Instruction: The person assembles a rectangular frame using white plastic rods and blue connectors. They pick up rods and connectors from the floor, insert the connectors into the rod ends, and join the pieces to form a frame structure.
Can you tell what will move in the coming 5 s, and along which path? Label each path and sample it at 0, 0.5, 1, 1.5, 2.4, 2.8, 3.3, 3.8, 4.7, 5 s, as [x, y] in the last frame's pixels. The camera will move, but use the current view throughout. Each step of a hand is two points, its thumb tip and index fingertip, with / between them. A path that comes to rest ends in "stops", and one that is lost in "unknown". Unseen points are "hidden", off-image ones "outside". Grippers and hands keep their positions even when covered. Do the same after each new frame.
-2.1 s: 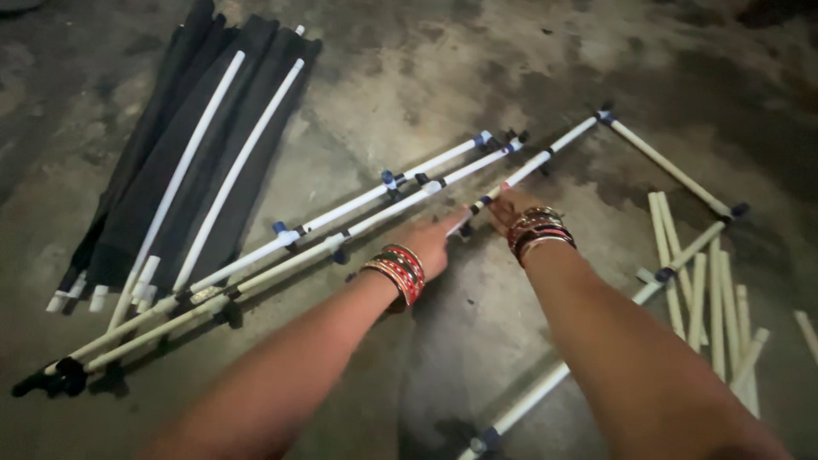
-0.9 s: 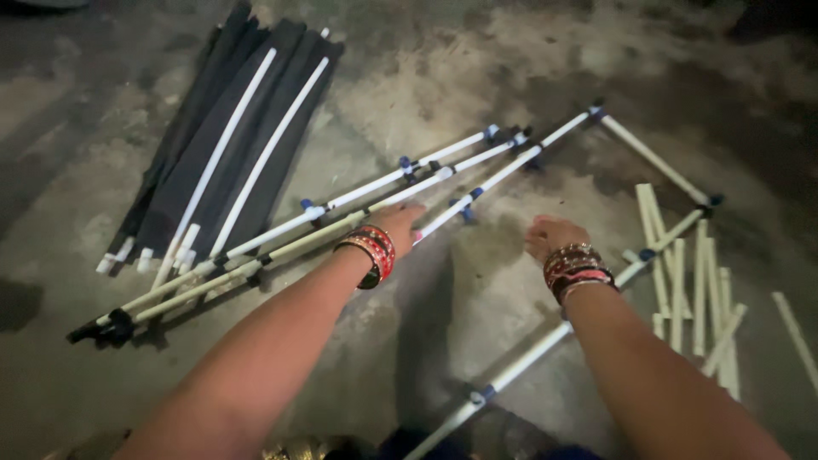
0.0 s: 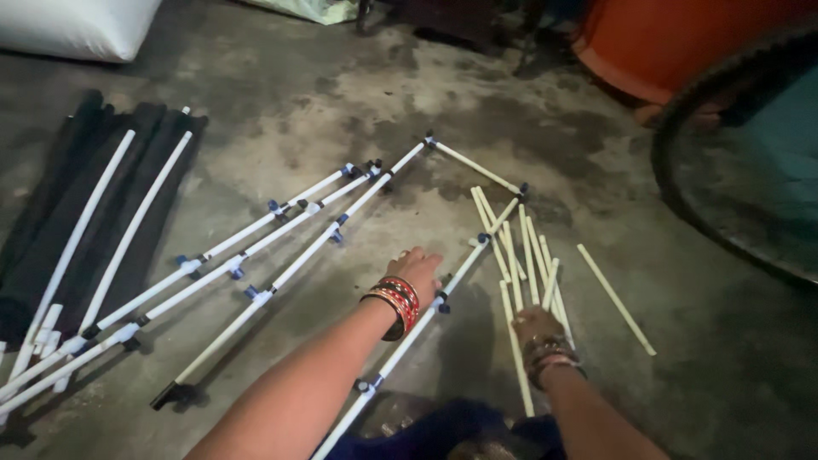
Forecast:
long white pole with blue connectors: [441, 300] [441, 300] [441, 300] [441, 300] [441, 300] [441, 300] [483, 269] [482, 268] [478, 292] [475, 291]
short white plastic rod: [551, 285] [551, 280] [521, 118] [437, 87] [410, 184] [442, 198] [446, 196] [437, 199] [451, 197] [452, 213]
blue corner connector: [521, 193] [521, 193] [521, 193] [521, 193] [521, 193] [521, 193] [532, 165] [532, 157] [528, 161] [522, 162]
left hand: [438, 284]/[440, 260] [457, 279]/[460, 254] [519, 195]/[508, 185] [474, 153]/[466, 147] [442, 213]/[437, 209] [472, 218]/[469, 215] [477, 205]/[473, 206] [470, 201]/[466, 202] [485, 212]/[481, 214] [413, 189]/[412, 176]
right hand: [517, 324]/[521, 318] [530, 298]/[536, 284] [527, 155]/[535, 136] [556, 153]/[563, 135] [520, 248]/[522, 243] [518, 242]/[515, 248] [512, 222]/[512, 227] [523, 214]/[513, 218] [511, 221]/[505, 227] [510, 228]/[513, 219]

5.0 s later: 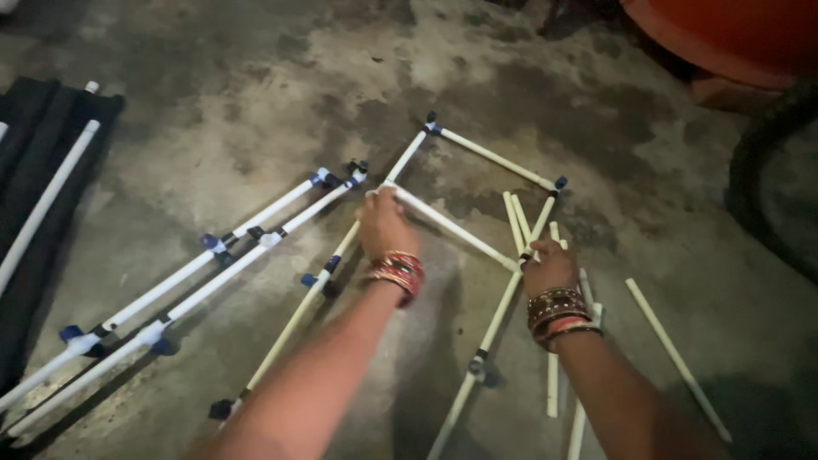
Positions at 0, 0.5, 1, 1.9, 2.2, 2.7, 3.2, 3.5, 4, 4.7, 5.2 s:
long white pole with blue connectors: [323, 275] [344, 260] [331, 253] [336, 271] [339, 272] [339, 276] [345, 273] [343, 268] [357, 256] stops
long white pole with blue connectors: [478, 365] [490, 372] [493, 374] [494, 377] [491, 376] [494, 376] [500, 382] stops
short white plastic rod: [451, 226] [446, 216] [455, 219] [447, 228] [449, 229] [454, 233] [475, 238] [472, 240] [463, 237] stops
short white plastic rod: [495, 157] [495, 157] [493, 153] [491, 154] [498, 164] [503, 164] [514, 165] [513, 171] [507, 162] stops
blue corner connector: [557, 185] [575, 189] [575, 189] [575, 189] [575, 189] [575, 189] [575, 189] [575, 189] [575, 189] [600, 184] [596, 186]
left hand: [394, 209]/[393, 192] [386, 202]/[378, 197] [398, 183]/[376, 191] [389, 179]/[387, 198] [395, 180]/[389, 196] [398, 193]/[383, 186] [405, 189]/[404, 181] [401, 189]/[399, 183] [469, 178]/[472, 169] [550, 184]/[558, 183] [553, 179]/[558, 177]
right hand: [529, 259]/[533, 245] [487, 252]/[483, 240] [494, 252]/[491, 239] [489, 259]/[479, 242] [489, 258]/[479, 243] [515, 245]/[516, 239] [553, 257]/[563, 255] [548, 257]/[555, 262] [561, 226]/[593, 203] [576, 211]/[596, 194] [575, 214]/[594, 195]

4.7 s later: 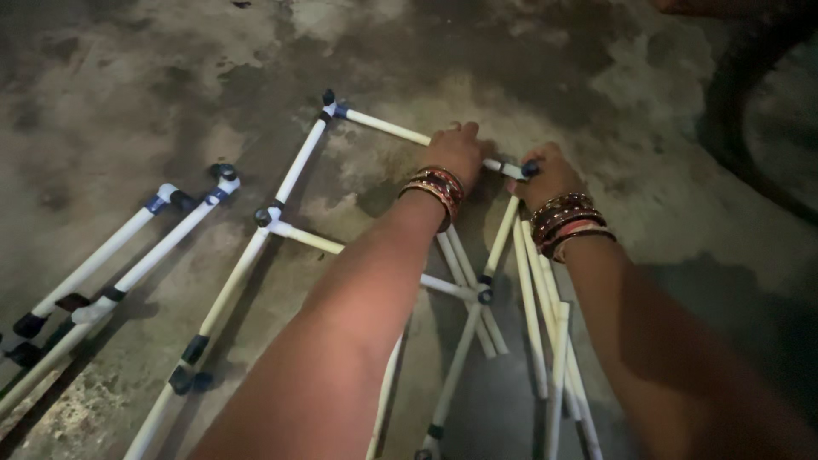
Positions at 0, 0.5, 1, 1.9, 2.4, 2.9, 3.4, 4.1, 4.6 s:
long white pole with blue connectors: [189, 364] [189, 364] [189, 364] [189, 364] [189, 364] [189, 364] [145, 424] [205, 369] [217, 349]
long white pole with blue connectors: [432, 441] [432, 441] [432, 441] [432, 441] [432, 441] [431, 391] [422, 393] [425, 393] [426, 384]
short white plastic rod: [390, 371] [390, 371] [390, 371] [390, 371] [380, 331] [351, 370] [320, 372] stops
blue corner connector: [525, 170] [522, 172] [520, 172] [494, 176] stops
left hand: [478, 160]/[487, 156] [481, 153]/[487, 148] [488, 162]/[497, 154] [375, 157]/[361, 110] [385, 316]/[384, 294] [347, 378]/[344, 361] [254, 371]/[256, 357] [232, 338]/[225, 329] [237, 326]/[237, 304]
right hand: [511, 188]/[531, 165] [510, 191]/[528, 167] [505, 190]/[525, 164] [501, 179]/[530, 162] [455, 323]/[467, 320] [435, 341]/[442, 344] [429, 352]/[428, 347] [409, 362]/[420, 359] [409, 363]/[426, 361]

